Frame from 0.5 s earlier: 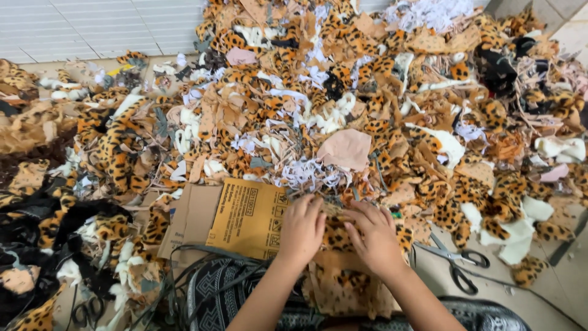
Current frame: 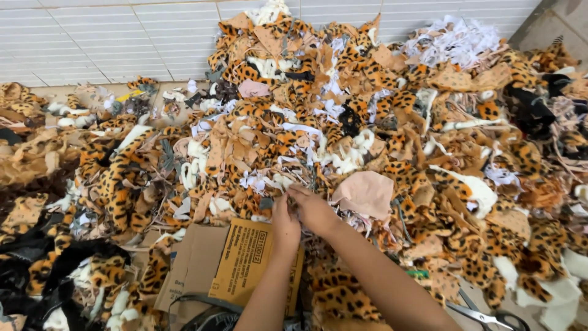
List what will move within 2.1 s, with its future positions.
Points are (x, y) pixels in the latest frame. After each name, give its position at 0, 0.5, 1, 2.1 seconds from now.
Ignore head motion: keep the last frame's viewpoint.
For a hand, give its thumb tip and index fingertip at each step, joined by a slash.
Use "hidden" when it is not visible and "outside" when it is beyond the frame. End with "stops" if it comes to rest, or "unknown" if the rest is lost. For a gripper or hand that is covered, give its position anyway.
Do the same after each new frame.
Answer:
white fur fabric strip: (285, 182) (296, 192) (360, 205) (375, 328)
left hand: (289, 210)/(287, 191) (287, 211)/(288, 202) (355, 205)/(354, 197) (339, 325)/(333, 318)
right hand: (294, 204)/(286, 190) (310, 194)/(309, 193) (389, 193)/(376, 180) (409, 323)/(415, 316)

